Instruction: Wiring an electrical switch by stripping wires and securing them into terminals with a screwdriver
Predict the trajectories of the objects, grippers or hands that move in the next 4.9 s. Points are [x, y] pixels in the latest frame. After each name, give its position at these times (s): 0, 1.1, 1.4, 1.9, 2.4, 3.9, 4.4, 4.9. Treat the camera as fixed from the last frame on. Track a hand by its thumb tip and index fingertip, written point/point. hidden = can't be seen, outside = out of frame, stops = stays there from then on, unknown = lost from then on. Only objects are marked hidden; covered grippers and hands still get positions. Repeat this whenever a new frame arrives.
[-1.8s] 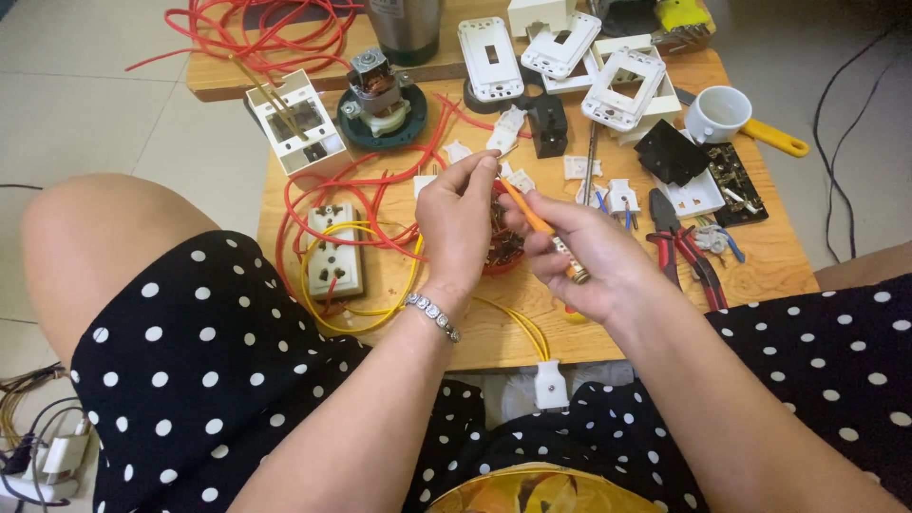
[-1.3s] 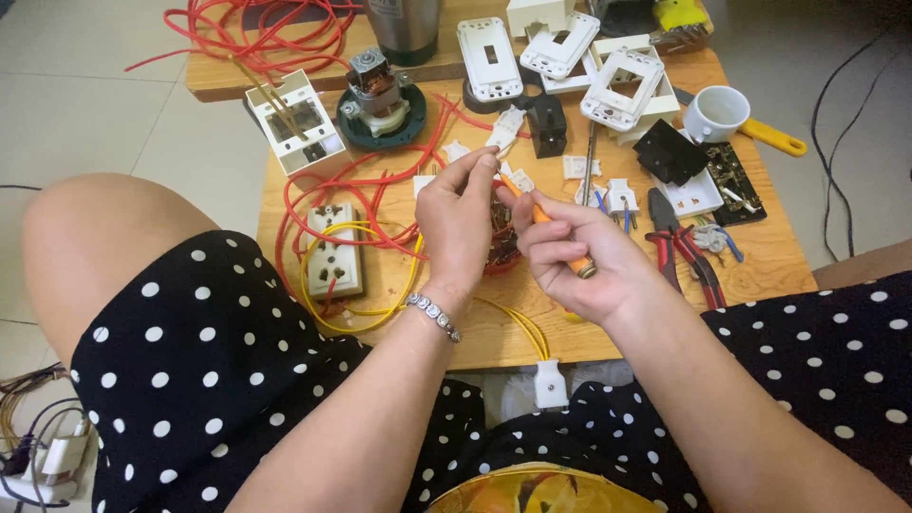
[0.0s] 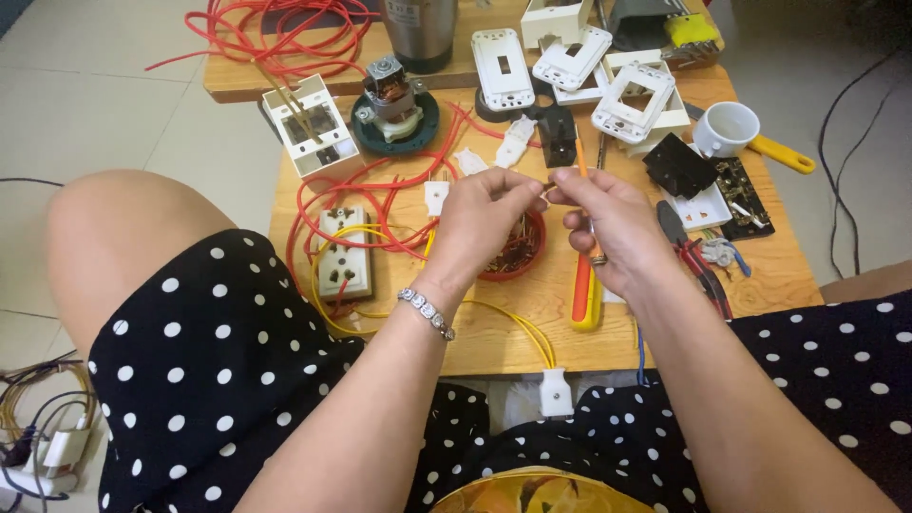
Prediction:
small orange screwdriver: [583, 168] [579, 170] [570, 163] [542, 182] [535, 185] [532, 186] [549, 204] [545, 203]
brass plug pin with screw: [547, 185] [546, 192] [528, 171] [501, 145] [507, 143] stops
left hand: [533, 187]/[537, 190] [534, 193]/[537, 202] [526, 171]/[525, 173] [494, 162]/[492, 150] [495, 167]/[498, 151] [493, 171]/[506, 151] stops
right hand: [561, 169]/[562, 175] [554, 172]/[559, 187] [556, 176]/[555, 177] [551, 205]/[549, 184] [549, 205]/[545, 189] [552, 206]/[537, 194] [546, 188]/[546, 203] [548, 195]/[534, 187]

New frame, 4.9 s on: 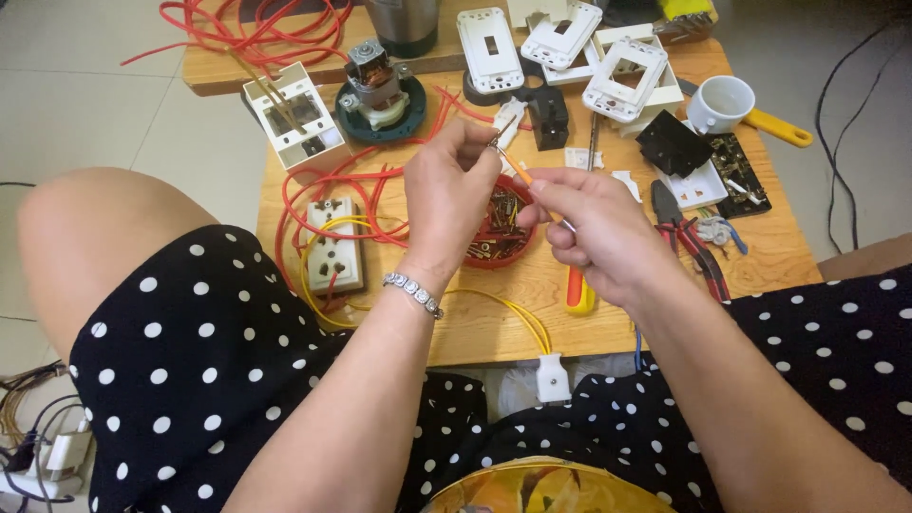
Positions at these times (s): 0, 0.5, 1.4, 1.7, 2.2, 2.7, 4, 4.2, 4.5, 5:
small orange screwdriver: [537, 192] [562, 180] [597, 154] [608, 151] [611, 152] [593, 154] [546, 186] [544, 188] [539, 193] [546, 192]
brass plug pin with screw: [503, 133] [501, 134] [545, 177] [552, 178] [553, 178] hidden [500, 205] [498, 207] hidden hidden
left hand: [486, 160]/[498, 140] [486, 165]/[497, 144] [525, 189]/[533, 180] [526, 190]/[529, 185] [525, 190]/[530, 189] [467, 143]/[461, 140] [463, 191]/[479, 182] [468, 198]/[479, 190] [479, 198]/[472, 195] [483, 173]/[475, 186]
right hand: [539, 184]/[526, 176] [530, 185]/[531, 181] [561, 161]/[564, 153] [572, 159]/[575, 151] [570, 160]/[580, 148] [564, 165]/[568, 161] [513, 204]/[517, 201] [513, 204]/[516, 200] [512, 208]/[510, 200] [525, 202]/[519, 201]

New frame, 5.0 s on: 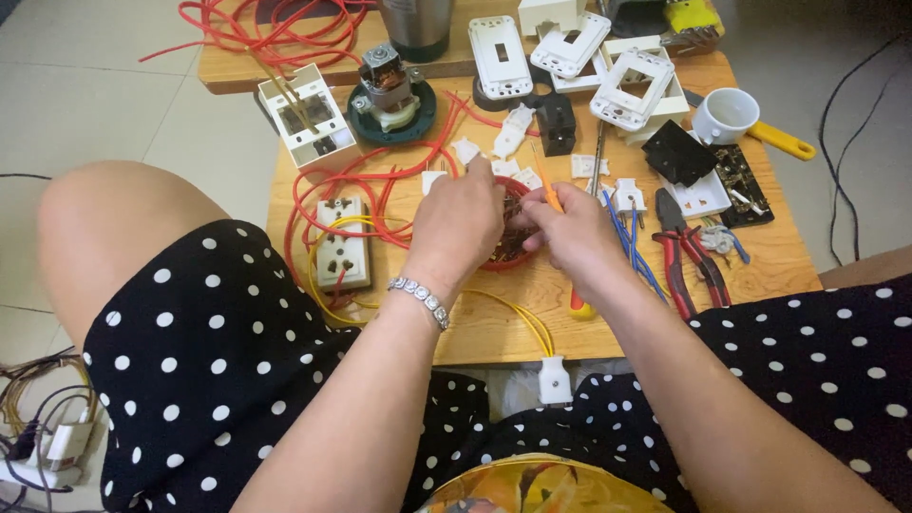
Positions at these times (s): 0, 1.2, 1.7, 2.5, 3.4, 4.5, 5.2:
small orange screwdriver: [551, 197] [568, 177] [581, 148] [510, 177] [517, 192] [531, 202] [519, 196]
brass plug pin with screw: hidden [512, 167] [524, 169] [476, 148] [509, 154] stops
left hand: [490, 177]/[482, 189] [493, 172]/[496, 185] [498, 163]/[501, 160] [467, 145]/[470, 138] [491, 160]/[498, 153] [492, 164]/[497, 163] [489, 163]/[490, 159]
right hand: [530, 206]/[524, 205] [545, 171]/[546, 166] [565, 153]/[560, 163] [529, 196]/[519, 179] [532, 206]/[523, 200] [531, 213]/[520, 189] [534, 213]/[517, 192]

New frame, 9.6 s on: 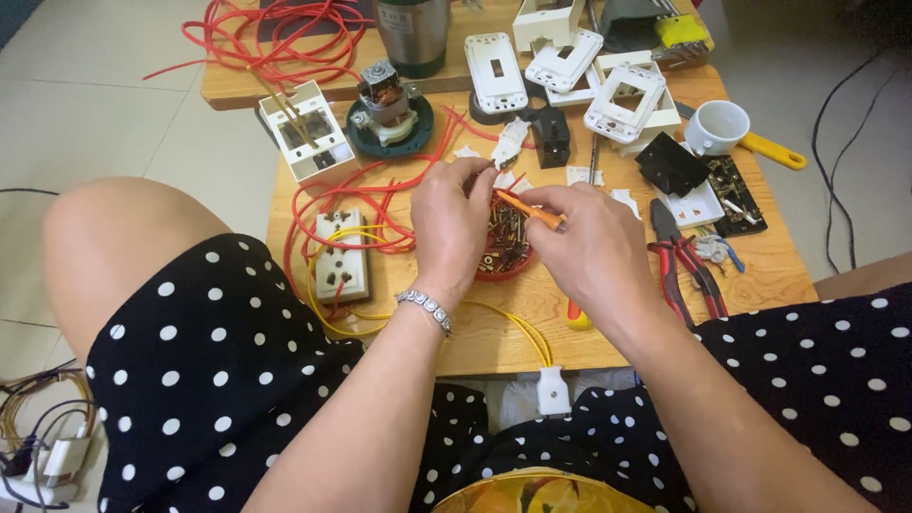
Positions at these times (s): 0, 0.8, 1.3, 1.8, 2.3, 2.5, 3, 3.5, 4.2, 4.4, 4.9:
small orange screwdriver: [530, 209] [529, 212] [532, 214] [531, 213] [590, 177] [579, 189] [605, 184] [591, 180] [546, 195] stops
brass plug pin with screw: [504, 165] [505, 166] [504, 165] [505, 164] [497, 170] [503, 197] hidden hidden [481, 173] [482, 176] [488, 177]
left hand: [489, 175]/[490, 168] [489, 176]/[490, 170] [491, 176]/[491, 170] [492, 177]/[492, 171] [492, 193]/[493, 190] [496, 205]/[500, 202] [533, 203]/[535, 199] [505, 175]/[501, 175] [470, 159]/[466, 158] [474, 159]/[467, 159] [481, 161]/[475, 160]
right hand: [534, 222]/[521, 205] [535, 225]/[528, 209] [539, 229]/[526, 207] [536, 225]/[525, 207] [565, 196]/[565, 194] [549, 209]/[540, 207] [557, 178]/[560, 180] [548, 181]/[550, 179] [511, 210]/[510, 222] stops

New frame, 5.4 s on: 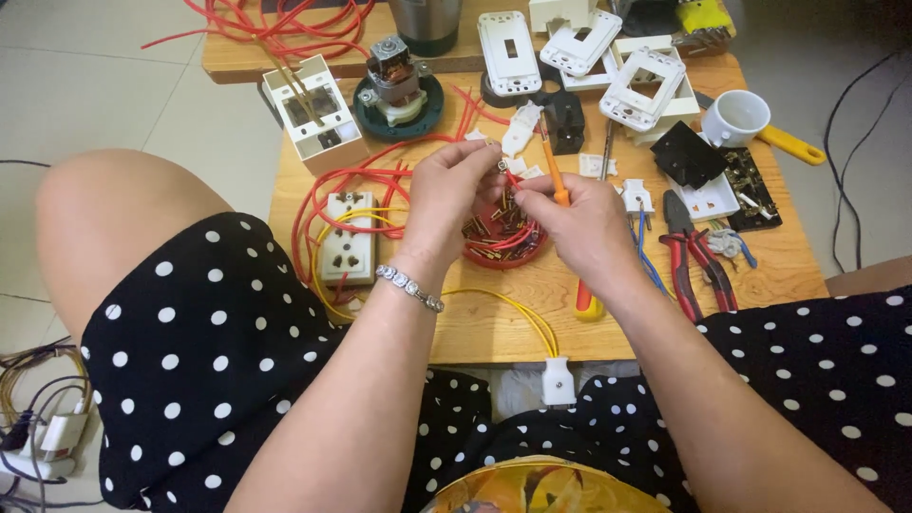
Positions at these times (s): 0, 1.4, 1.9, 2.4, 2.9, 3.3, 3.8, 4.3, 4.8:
brass plug pin with screw: [500, 162] [500, 148] [501, 146] [502, 143] [508, 145] [508, 151] stops
left hand: [496, 150]/[490, 148] [517, 169]/[503, 146] [506, 168]/[503, 145] [502, 167]/[506, 150] [511, 172]/[516, 154] stops
right hand: [525, 202]/[521, 193] [531, 199]/[524, 189] [531, 198]/[524, 189] [531, 200]/[522, 190] [530, 196]/[525, 188] [546, 197]/[551, 176] [533, 197]/[532, 194] [526, 200]/[525, 193] [525, 199]/[522, 192]

